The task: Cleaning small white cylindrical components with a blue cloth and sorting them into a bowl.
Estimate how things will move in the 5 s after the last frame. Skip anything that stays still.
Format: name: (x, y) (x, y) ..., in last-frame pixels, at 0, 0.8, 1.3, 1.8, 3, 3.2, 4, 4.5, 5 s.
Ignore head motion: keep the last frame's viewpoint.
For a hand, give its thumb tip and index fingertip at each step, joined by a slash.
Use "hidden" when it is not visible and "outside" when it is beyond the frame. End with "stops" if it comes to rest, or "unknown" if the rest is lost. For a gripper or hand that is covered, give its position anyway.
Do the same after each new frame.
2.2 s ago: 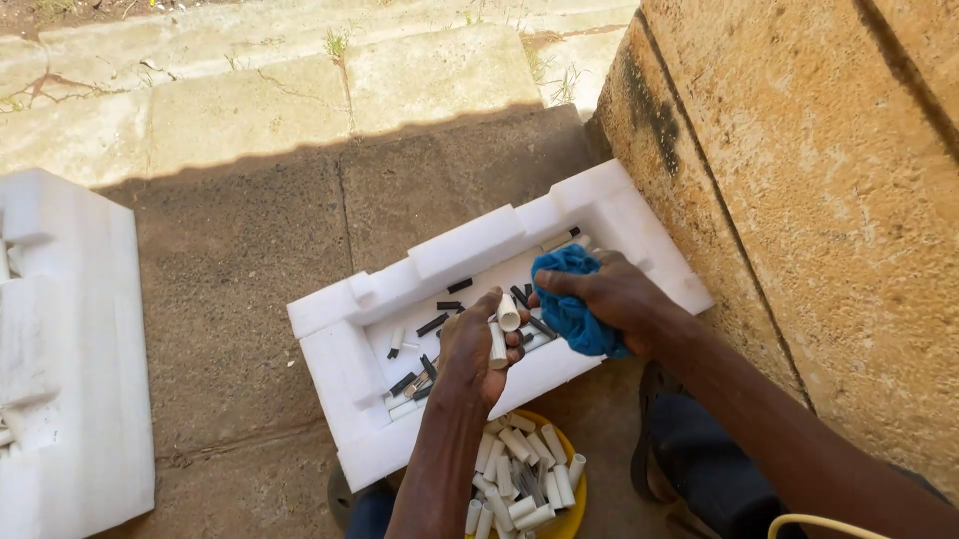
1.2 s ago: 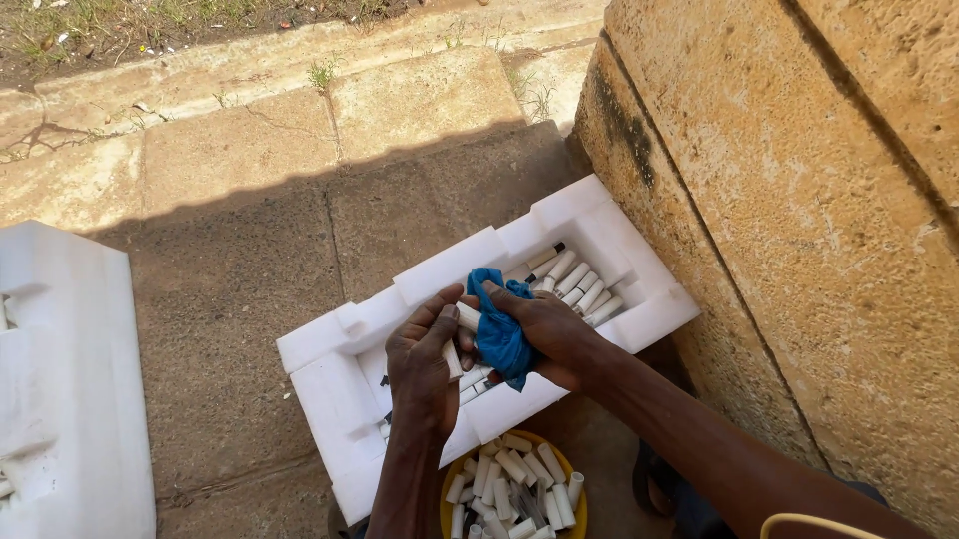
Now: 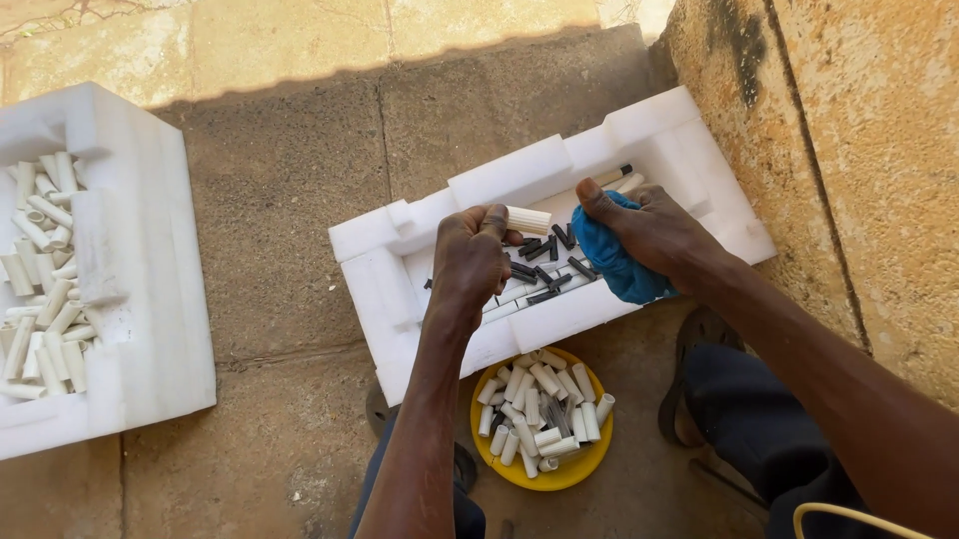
blue cloth: (611, 252) (529, 440) (566, 361) (654, 204) (539, 265) (565, 248) (587, 220) (614, 190) (647, 166)
white ribbed tube: hidden hidden (503, 249) (543, 245) hidden hidden hidden hidden hidden
left hand: (496, 207)/(517, 217) (497, 228)/(502, 226) (504, 211)/(516, 217) (545, 211)/(556, 207) (484, 192)/(518, 193) (548, 177)/(564, 167) (590, 250)/(543, 199) (522, 408)/(512, 400) (506, 380)/(503, 408)
right hand: (568, 187)/(604, 231) (508, 420)/(512, 408) (528, 338)/(532, 337) (664, 112)/(666, 189) (503, 239)/(527, 256) (539, 197)/(544, 233) (560, 169)/(586, 198) (601, 131)/(624, 161) (652, 107)/(669, 140)

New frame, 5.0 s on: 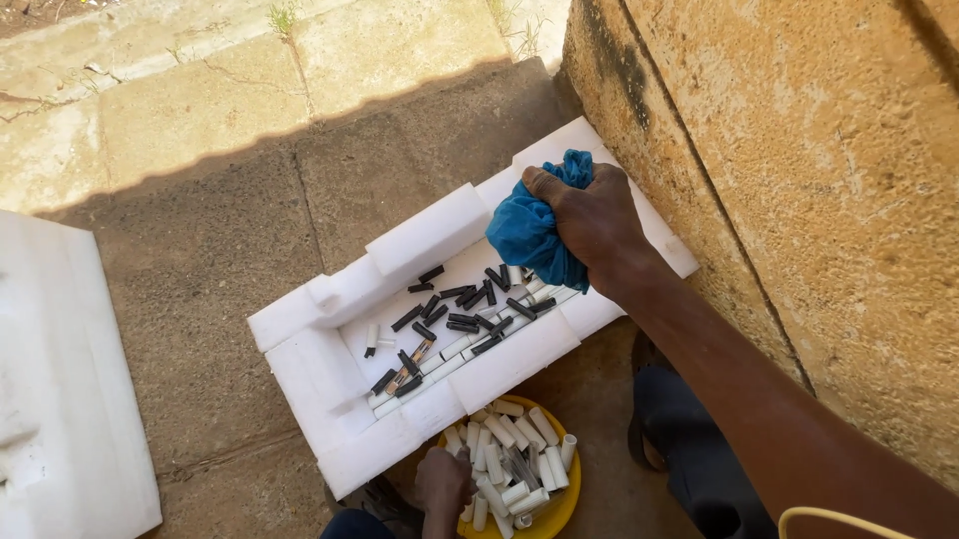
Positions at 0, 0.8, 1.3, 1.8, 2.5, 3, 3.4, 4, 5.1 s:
blue cloth: (535, 229) (545, 224) (644, 205) (598, 274) (532, 295) (518, 320) (493, 298) (468, 342) (452, 306)
white tube: hidden hidden hidden hidden (510, 312) (473, 277) (461, 247) (434, 306) hidden
small black cylinder: hidden hidden hidden hidden hidden (446, 327) (405, 293) hidden hidden
left hand: (464, 442)/(465, 473) (392, 364)/(378, 378) (407, 366)/(398, 378) (466, 364)/(455, 339) (471, 335)/(464, 325) (408, 283)/(450, 280) (404, 286)/(415, 281) (422, 279)/(436, 274) (442, 284)/(460, 295)
right hand: (527, 171)/(549, 201) (535, 167)/(560, 200) (636, 175)/(632, 174) (577, 261)/(596, 254) (516, 281)/(527, 260) (445, 304)/(449, 271) (458, 237)/(464, 237) (431, 320)/(440, 269) (421, 262)/(451, 293)

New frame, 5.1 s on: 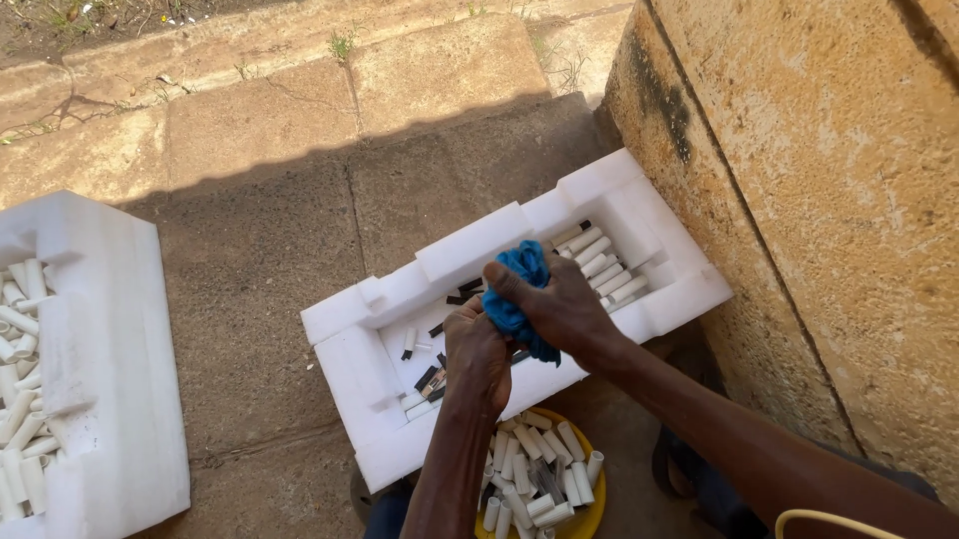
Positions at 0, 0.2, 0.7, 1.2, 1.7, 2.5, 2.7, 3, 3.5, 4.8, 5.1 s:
blue cloth: (517, 296) (522, 294) (546, 293) (536, 305) (539, 319) (584, 306) (587, 309) (599, 310) (599, 300) (565, 293) (540, 271)
yellow bowl of white tubes: (538, 479) (538, 479) (538, 479) (531, 483) (559, 473) (593, 451) stops
left hand: (500, 281)/(514, 293) (506, 301)/(521, 305) (527, 317)/(534, 340) (488, 514)/(495, 522) (505, 504)/(501, 494) (497, 485)/(493, 495) (511, 465)/(509, 474) (524, 449)/(524, 462) (560, 450)/(548, 469) (592, 322)/(556, 277) (578, 308)/(509, 254)
right hand: (493, 255)/(515, 285) (492, 267)/(522, 296) (536, 222)/(558, 274) (507, 255)/(548, 284) (503, 280)/(518, 309) (551, 272)/(579, 294) (557, 278)/(579, 297) (567, 280)/(581, 294) (565, 266)/(613, 289) (514, 242)/(534, 286) (500, 282)/(533, 288)

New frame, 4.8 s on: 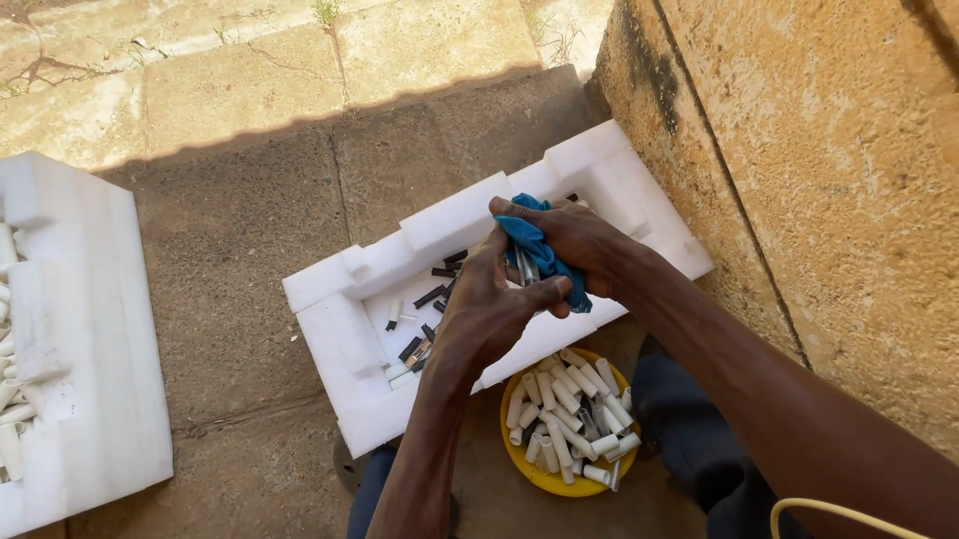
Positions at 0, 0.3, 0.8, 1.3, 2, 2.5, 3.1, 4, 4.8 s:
blue cloth: (539, 252) (516, 232) (560, 246) (558, 332) (578, 309) (487, 263) (508, 238) (549, 272) (593, 202)
translucent tube: (524, 266) (513, 256) (496, 239) hidden hidden hidden hidden hidden hidden
white tube: hidden hidden hidden hidden (501, 270) (495, 273) (489, 278) (517, 224) (534, 412)
left hand: (565, 279)/(532, 238) (554, 269)/(487, 217) (544, 253)/(466, 210) (540, 281)/(508, 255) (502, 243)/(516, 245) (478, 208)/(503, 227) (449, 215)/(488, 224) (512, 222)/(533, 241) (541, 418)/(541, 440)
right hand: (490, 199)/(510, 245) (476, 242)/(510, 249) (507, 212)/(558, 238) (533, 340)/(549, 335) (561, 268)/(577, 295) (484, 268)/(475, 234) (501, 227)/(498, 214) (515, 194)/(540, 244) (569, 151)/(612, 186)

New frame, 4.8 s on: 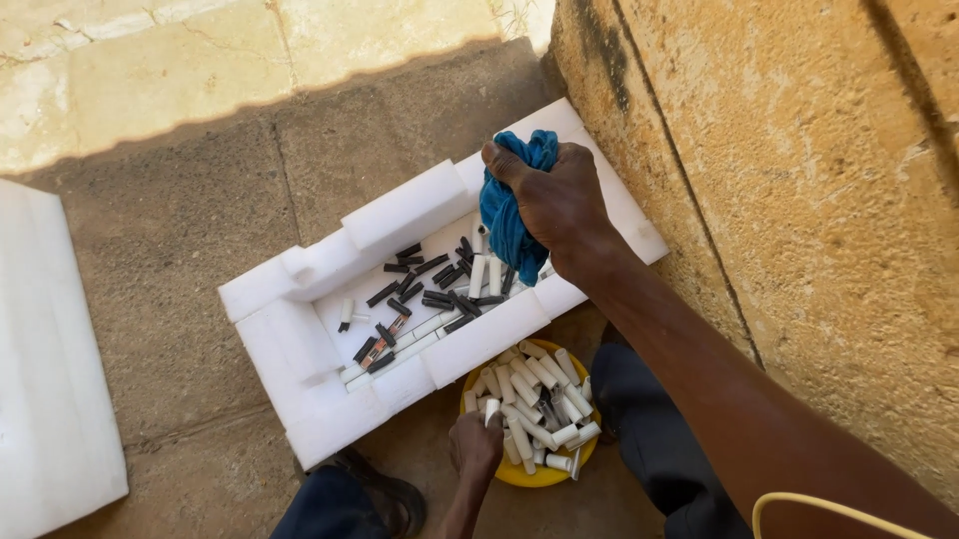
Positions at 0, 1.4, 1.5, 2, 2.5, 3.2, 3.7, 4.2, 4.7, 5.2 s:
blue cloth: (512, 207) (526, 212) (480, 255) (400, 347) (471, 288) (394, 279) (430, 282) (423, 300) (445, 288) (440, 267)
white ribbed tube: hidden (410, 275) (369, 276) (370, 298) (397, 301) (391, 252) (352, 278) (376, 274) (399, 289) (424, 295)
white tube: hidden (410, 304) (378, 314) (387, 327) (414, 330) (392, 304) (373, 282) (396, 280) (418, 278) (413, 261)
left hand: (498, 416)/(497, 438) (407, 239)/(422, 254) (362, 244)/(386, 258) (349, 271)/(377, 279) (383, 263)/(406, 270) (362, 234)/(413, 240) (341, 219)/(370, 221) (387, 248)/(382, 215) (403, 243)/(402, 229) (403, 243)/(414, 253)
right hand: (485, 151)/(530, 190) (492, 172)/(481, 160) (438, 234)/(425, 204) (392, 363)/(370, 309) (439, 280)/(451, 278) (384, 291)/(378, 258) (401, 265)/(398, 251) (361, 267)/(402, 261) (415, 232)/(432, 275) (420, 251)/(435, 252)

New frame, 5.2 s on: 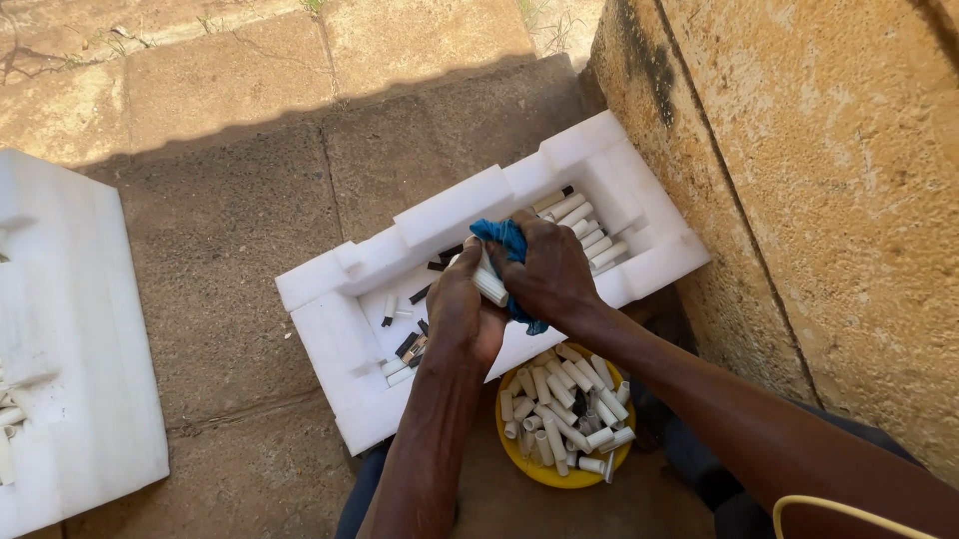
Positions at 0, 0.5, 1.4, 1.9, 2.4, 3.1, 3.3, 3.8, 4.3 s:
blue cloth: (506, 258) (496, 269) (529, 277) (479, 284) (560, 312) (602, 472) (589, 413) (570, 369) (609, 481)
white ribbed tube: (487, 284) (471, 288) (454, 269) (421, 252) (466, 256) (492, 255) (493, 263) hidden hidden
white tube: (478, 252) (457, 242) (480, 253) (460, 274) (505, 299) hidden hidden hidden hidden
left hand: (474, 232)/(476, 244) (462, 236)/(459, 241) (444, 206)/(462, 214) (458, 229)/(458, 264) (507, 246)/(500, 273) (499, 257)/(489, 244) (499, 263)/(496, 245) (535, 286)/(538, 284) (543, 275)/(525, 266)
right hand: (489, 241)/(501, 244) (479, 258)/(479, 250) (472, 256)/(508, 258) (472, 295)/(466, 252) (494, 277)/(528, 301) (575, 446)/(598, 447) (562, 386)/(585, 403) (524, 343)/(536, 351) (584, 452)/(604, 454)

